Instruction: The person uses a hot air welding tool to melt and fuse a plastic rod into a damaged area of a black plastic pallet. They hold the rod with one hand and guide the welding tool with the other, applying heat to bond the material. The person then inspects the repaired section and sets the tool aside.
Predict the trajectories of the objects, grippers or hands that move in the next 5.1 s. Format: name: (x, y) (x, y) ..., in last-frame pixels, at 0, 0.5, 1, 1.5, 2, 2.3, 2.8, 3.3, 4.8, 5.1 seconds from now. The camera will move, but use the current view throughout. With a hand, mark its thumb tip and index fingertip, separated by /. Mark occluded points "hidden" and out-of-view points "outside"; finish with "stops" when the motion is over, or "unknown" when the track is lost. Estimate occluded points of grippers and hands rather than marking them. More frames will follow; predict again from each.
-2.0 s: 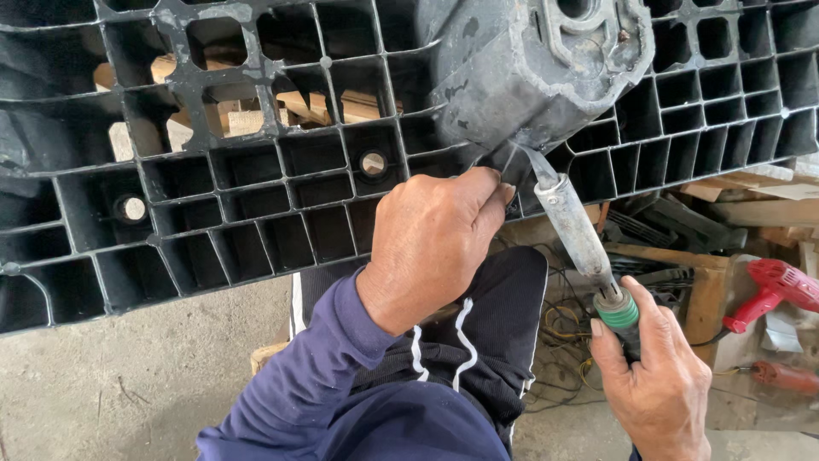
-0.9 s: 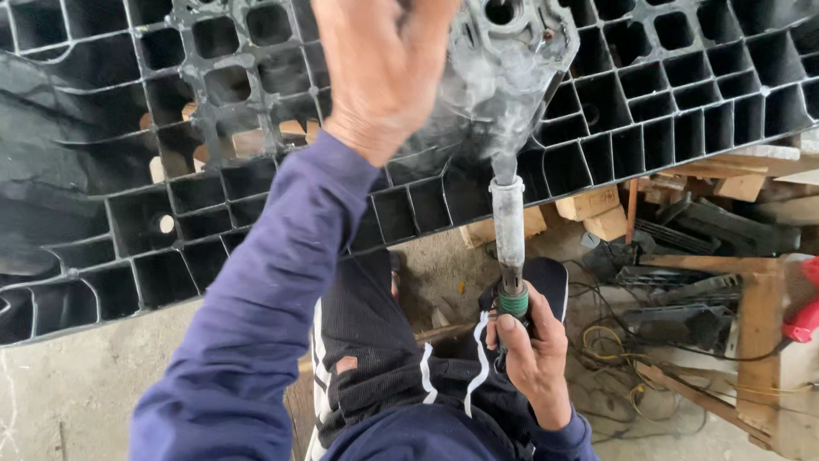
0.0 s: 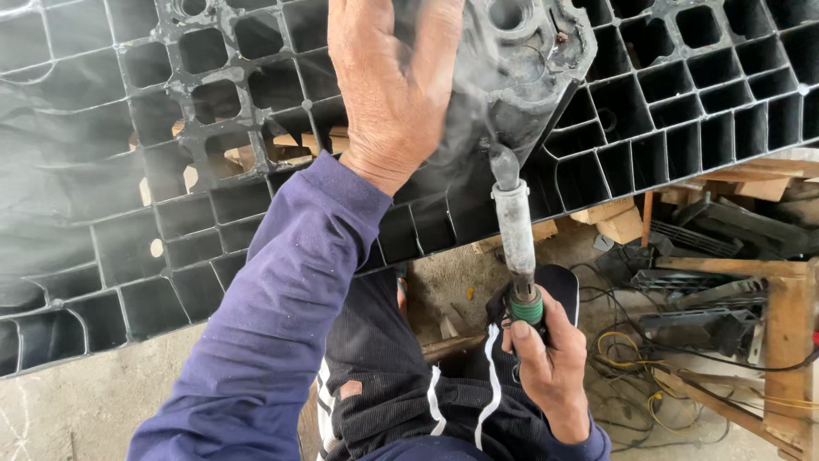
welding iron with green handle: (518, 254) (531, 251) (528, 252) (516, 251) (496, 255) (503, 255) (529, 258) (535, 260) (531, 266) (531, 267)
black plastic filler strip: hidden hidden (427, 41) (415, 38) (411, 45) (410, 49) (407, 56) (399, 48) hidden hidden
left hand: outside outside (477, 40)/(473, 7) (463, 43)/(464, 18) (464, 45)/(470, 37) (436, 8)/(435, 19) (452, 33)/(451, 28) (446, 31)/(455, 28) (450, 25)/(456, 40) (458, 32)/(465, 40)
right hand: (518, 321)/(520, 287) (533, 316)/(534, 284) (535, 321)/(536, 287) (505, 320)/(520, 287) (472, 326)/(484, 295) (478, 330)/(494, 299) (522, 325)/(550, 291) (531, 326)/(550, 287) (513, 344)/(527, 306) (504, 342)/(523, 306)

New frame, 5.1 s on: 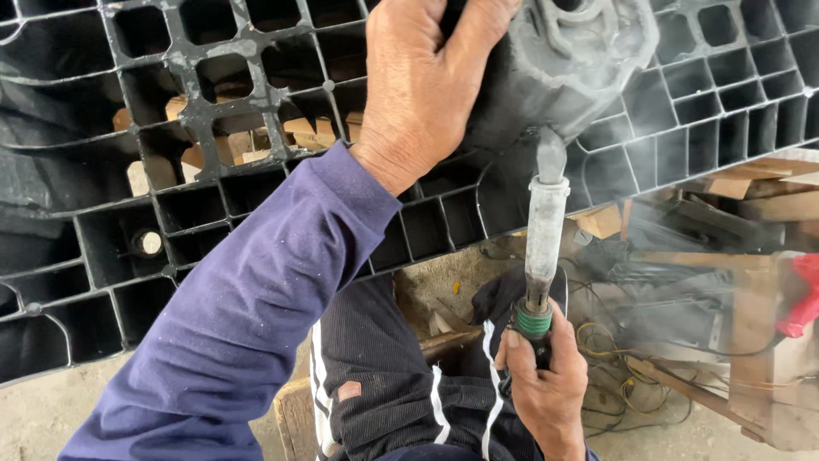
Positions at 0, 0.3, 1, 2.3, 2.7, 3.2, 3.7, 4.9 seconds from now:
welding iron with green handle: (541, 256) (532, 256) (505, 257) (507, 265) (514, 267) (517, 255) (547, 257) (548, 253)
black plastic filler strip: hidden hidden hidden hidden hidden (445, 263) (472, 260) (481, 259)
left hand: outside/(509, 4) outside/(507, 22) outside/(504, 23) outside/(503, 19) outside/(503, 8) (448, 239)/(444, 192) (481, 222)/(467, 179) (475, 216)/(469, 175)
right hand: (514, 332)/(533, 296) (503, 332)/(521, 296) (458, 345)/(467, 300) (469, 348)/(476, 309) (489, 347)/(496, 310) (494, 337)/(502, 299) (533, 333)/(541, 300) (544, 339)/(545, 292)

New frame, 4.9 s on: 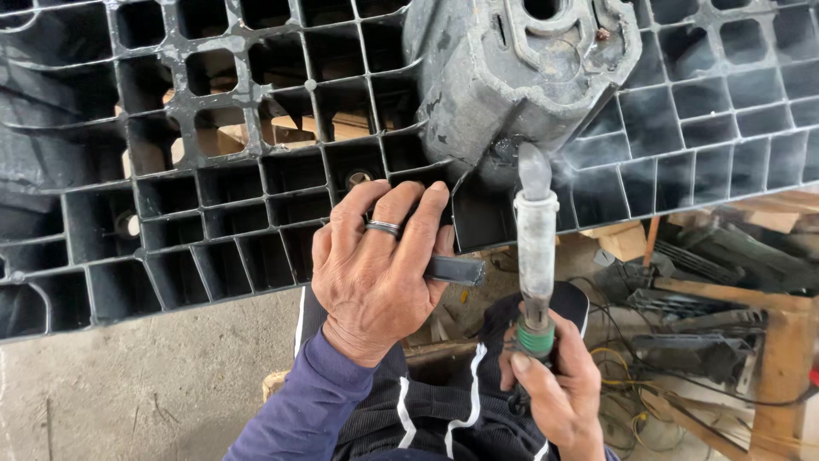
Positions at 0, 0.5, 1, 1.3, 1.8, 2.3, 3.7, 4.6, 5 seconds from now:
welding iron with green handle: (536, 269) (519, 280) (525, 291) (507, 281) (474, 282) (490, 299) (485, 276) (498, 271) (502, 269)
black plastic filler strip: (445, 268) (437, 282) (430, 282) (414, 303) (398, 309) (390, 303) (400, 302) (402, 302) (407, 300)
left hand: (446, 225)/(439, 184) (452, 235)/(433, 193) (444, 234)/(429, 193) (422, 243)/(421, 200) (413, 247)/(415, 206) (403, 237)/(410, 197) (408, 238)/(414, 201) stops
right hand: (521, 356)/(529, 309) (504, 368)/(519, 326) (497, 375)/(514, 334) (464, 367)/(489, 325) (427, 363)/(449, 324) (511, 385)/(459, 351) (486, 363)/(471, 323) (468, 349)/(498, 313) (480, 353)/(495, 312)

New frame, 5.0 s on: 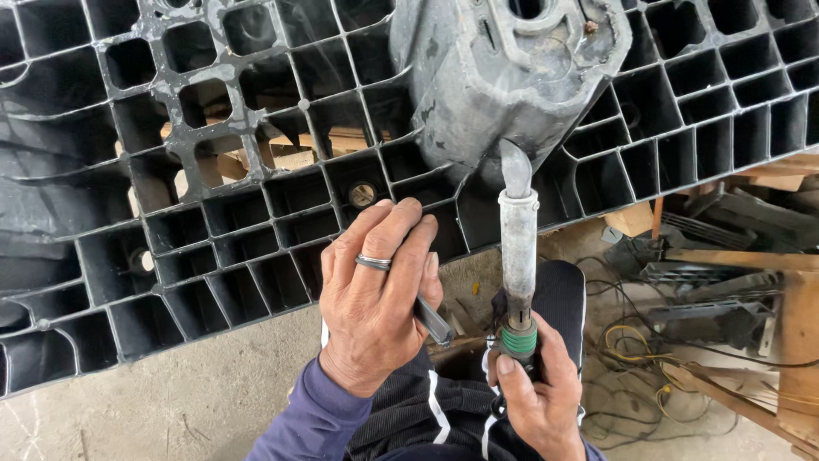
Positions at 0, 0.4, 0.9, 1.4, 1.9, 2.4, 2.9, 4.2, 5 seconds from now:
welding iron with green handle: (518, 269) (517, 270) (527, 263) (549, 270) (534, 262) (551, 266) (593, 235) (604, 216) (595, 242)
black plastic filler strip: (429, 316) (442, 303) (454, 291) (456, 288) (456, 286) (458, 287) (466, 293) (469, 292) (459, 288)
left hand: (430, 252)/(428, 219) (468, 255)/(438, 217) (483, 264)/(445, 227) (484, 263)/(441, 229) (480, 262)/(439, 230) (483, 261)/(441, 225) (488, 254)/(457, 216) (489, 262)/(478, 224) (481, 254)/(462, 219)
right hand: (505, 356)/(515, 313) (508, 349)/(518, 307) (530, 344)/(533, 298) (550, 351)/(548, 300) (547, 351)/(560, 298) (570, 347)/(587, 295) (640, 304)/(649, 249) (677, 284)/(672, 226) (644, 313)/(654, 257)

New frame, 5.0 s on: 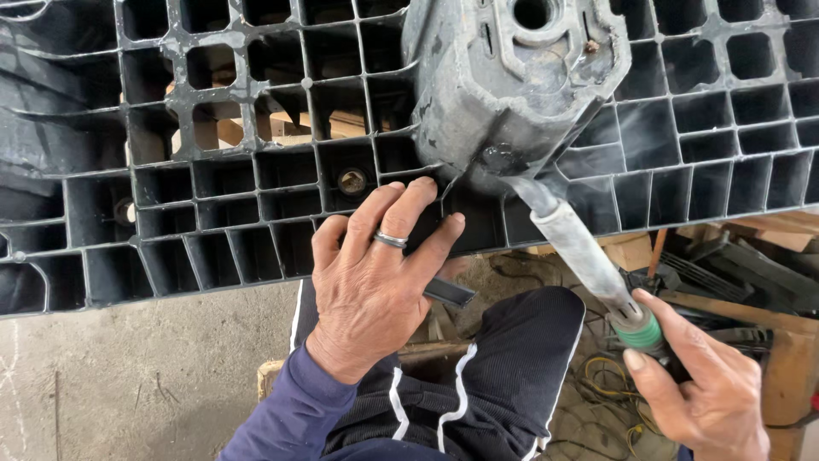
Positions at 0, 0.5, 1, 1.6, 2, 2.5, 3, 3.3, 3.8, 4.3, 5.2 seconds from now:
welding iron with green handle: (590, 266) (575, 277) (520, 288) (492, 286) (507, 290) (475, 280) (460, 279) (459, 283) (577, 324) (565, 264) (613, 246)
black plastic filler strip: (442, 289) (440, 291) (432, 307) (407, 322) (403, 320) (379, 329) (379, 331) (381, 332) (441, 332) (483, 307) (478, 298)
left hand: (469, 258)/(456, 220) (455, 257)/(450, 225) (438, 265)/(438, 215) (412, 265)/(423, 222) (410, 265)/(422, 223) (402, 262)/(416, 226) (404, 267)/(420, 233) (403, 269)/(421, 236) (428, 273)/(446, 233) (464, 271)/(474, 225) (457, 275)/(475, 244)
right hand: (629, 345)/(648, 290) (591, 358)/(618, 309) (498, 384)/(520, 337) (456, 376)/(486, 332) (462, 379)/(491, 340) (422, 375)/(458, 332) (400, 371)/(438, 332) (405, 370)/(440, 333) (536, 391)/(560, 353) (598, 336)/(624, 288) (603, 316)/(615, 280)

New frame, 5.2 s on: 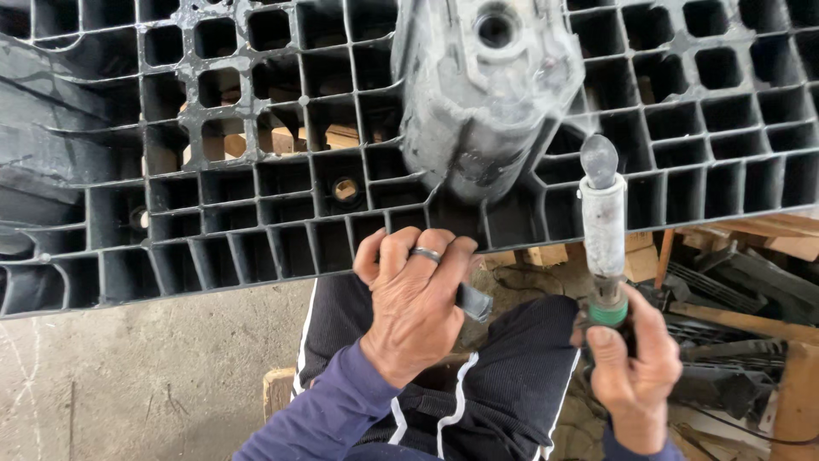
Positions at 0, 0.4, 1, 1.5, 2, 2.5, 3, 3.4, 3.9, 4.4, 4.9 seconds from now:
welding iron with green handle: (605, 250) (554, 272) (538, 284) (565, 286) (569, 233) (570, 220) (567, 234) (556, 219) (551, 215) (556, 208) (557, 210)
black plastic filler strip: (470, 300) (344, 284) (437, 257) (412, 224) (388, 216) (406, 224) (407, 232) (411, 231) (409, 235) (415, 229) (412, 229)
black plastic pallet: (442, 122) (345, 110) (322, 123) stops
left hand: (450, 278)/(467, 246) (362, 251)/(363, 235) (448, 281)/(453, 266) (401, 250)/(427, 216) (392, 234)/(411, 205) (406, 223)/(432, 224) (406, 227)/(434, 231) (411, 227)/(438, 231) stops
right hand: (597, 320)/(609, 284) (565, 340)/(576, 297) (536, 368)/(539, 320) (541, 372)/(557, 317) (575, 325)/(592, 264) (607, 312)/(621, 249) (641, 291)/(652, 245) (631, 280)/(643, 238) (633, 278)/(637, 221) (631, 261)/(627, 195) (636, 268)/(638, 208)

